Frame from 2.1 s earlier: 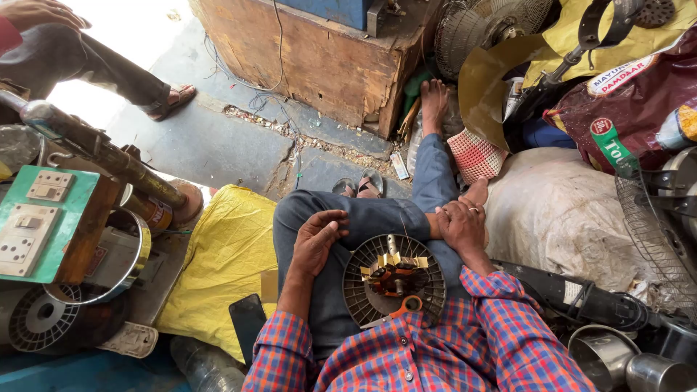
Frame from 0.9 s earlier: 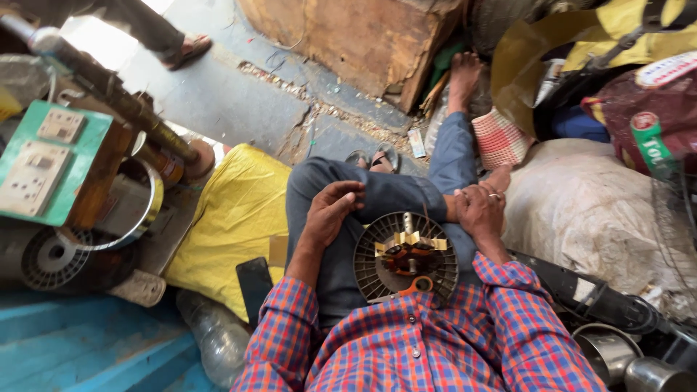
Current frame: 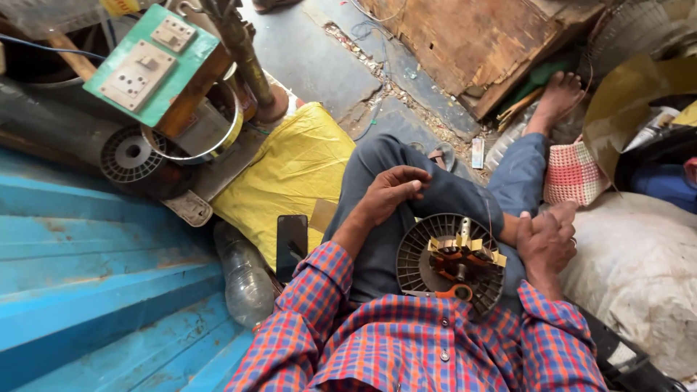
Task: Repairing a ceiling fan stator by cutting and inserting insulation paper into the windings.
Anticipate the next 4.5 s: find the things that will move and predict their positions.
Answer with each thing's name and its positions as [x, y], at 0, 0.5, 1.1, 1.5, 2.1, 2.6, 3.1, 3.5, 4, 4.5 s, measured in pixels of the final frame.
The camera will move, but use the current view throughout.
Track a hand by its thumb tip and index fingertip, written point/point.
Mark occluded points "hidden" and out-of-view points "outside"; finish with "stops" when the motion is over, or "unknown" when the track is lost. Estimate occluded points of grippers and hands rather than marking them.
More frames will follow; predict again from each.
right hand: [523, 216]/[546, 215] [551, 222]/[558, 223] [558, 228]/[547, 242] [567, 233]/[542, 242] [562, 239]/[550, 257] stops

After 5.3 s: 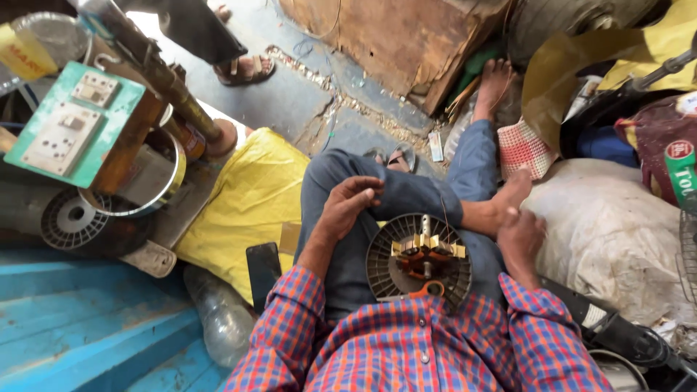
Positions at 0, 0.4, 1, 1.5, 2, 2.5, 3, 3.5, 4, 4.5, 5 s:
right hand: [512, 210]/[519, 220] [478, 204]/[497, 192] [481, 202]/[499, 192] stops

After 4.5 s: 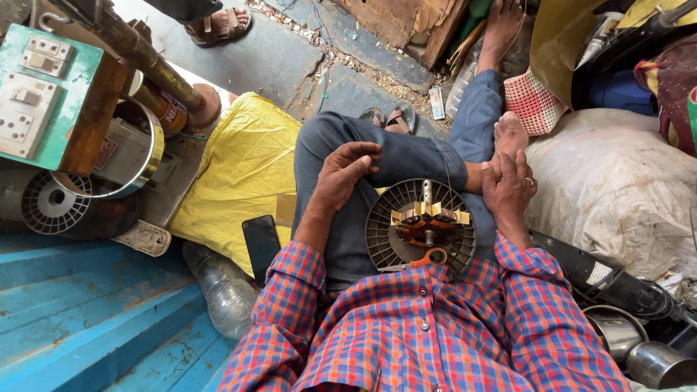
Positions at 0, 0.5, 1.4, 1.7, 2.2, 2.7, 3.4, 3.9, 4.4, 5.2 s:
thin copper winding wire: [446, 171] [446, 171] [446, 171] [447, 198] [472, 195] [473, 198] [474, 201] hidden hidden hidden
left hand: [366, 159]/[373, 148] [368, 159]/[374, 148] [451, 216]/[450, 205] [458, 172]/[455, 168] [459, 206]/[463, 199] [449, 173]/[451, 162] [448, 219]/[462, 212] [440, 182]/[441, 174] [447, 167]/[445, 160] [456, 216]/[464, 205]
right hand: [484, 166]/[502, 152] [485, 166]/[503, 152] [466, 214]/[446, 200] [459, 197]/[450, 193] [488, 184]/[490, 180] [475, 251]/[464, 244] [485, 196]/[488, 193] [475, 251]/[468, 249] [455, 197]/[470, 201] [487, 224]/[484, 222]

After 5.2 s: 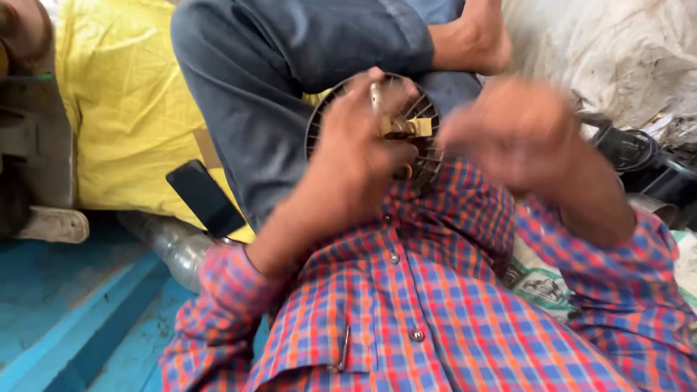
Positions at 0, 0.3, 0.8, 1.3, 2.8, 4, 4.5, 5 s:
thin copper winding wire: hidden [418, 94] [386, 90] [437, 89] hidden [394, 79] [411, 104] hidden
left hand: [403, 150]/[410, 136] [397, 69]/[385, 62] [396, 121]/[405, 104] [406, 153]/[413, 133] [386, 44]/[375, 38] [392, 102]/[383, 98] [393, 158]/[412, 126] [378, 113]/[397, 95]
right hand: [447, 142]/[443, 141] [414, 22]/[420, 29] [395, 65]/[398, 61] [454, 80]/[454, 78] [404, 22]/[396, 30] [392, 59]/[399, 52] [426, 87]/[428, 82] [434, 183]/[418, 176]

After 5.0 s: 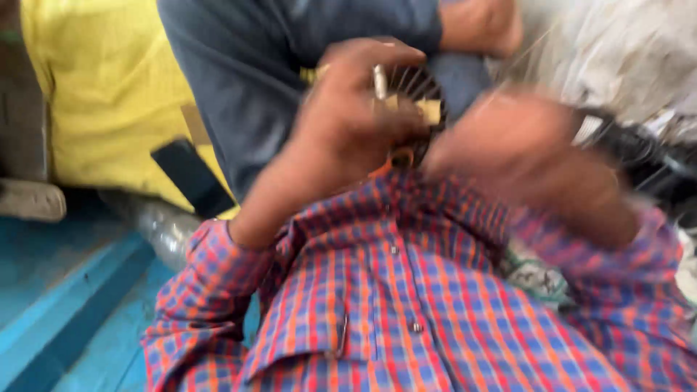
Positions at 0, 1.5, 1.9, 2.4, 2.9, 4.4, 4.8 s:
thin copper winding wire: hidden hidden [427, 108] [404, 129] [382, 148] [393, 98] [393, 124]
left hand: [389, 120]/[410, 103] [388, 57]/[388, 49] [406, 158]/[417, 143] [381, 111]/[402, 95] [368, 118]/[376, 109] [395, 147]/[403, 138] [397, 108]/[400, 100]
right hand: [438, 192]/[423, 183] [401, 43]/[407, 40] [439, 102]/[444, 91] [437, 167]/[425, 163] [406, 176]/[411, 179] [414, 68]/[420, 64] [448, 139]/[445, 142]

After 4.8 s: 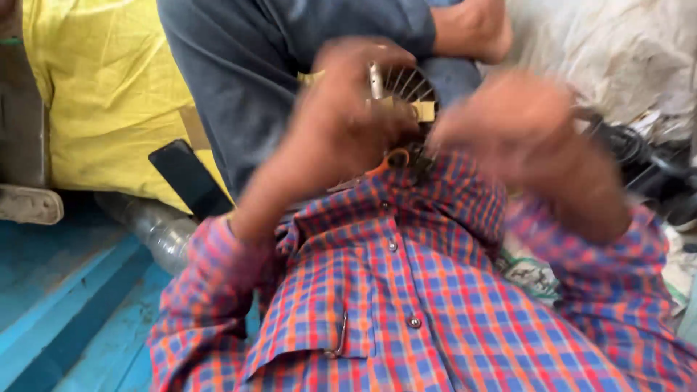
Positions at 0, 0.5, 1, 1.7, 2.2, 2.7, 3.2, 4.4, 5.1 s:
thin copper winding wire: [388, 119] [388, 149] [386, 150] [382, 151] [393, 121] [405, 89] [398, 90] [388, 105] hidden
left hand: [393, 102]/[395, 94] [368, 108]/[377, 99] [389, 75]/[374, 60] [370, 114]/[376, 104] [390, 66]/[372, 58] [394, 41]/[383, 36] [417, 120]/[413, 112] [398, 128]/[402, 118] [394, 49]/[382, 40]
right hand: [444, 133]/[441, 137] [414, 188]/[417, 185] [390, 106]/[391, 106] [395, 168]/[418, 167] [391, 116]/[394, 117] [404, 33]/[410, 38] [404, 72]/[413, 57] [387, 81]/[396, 71] [394, 100]/[400, 97]

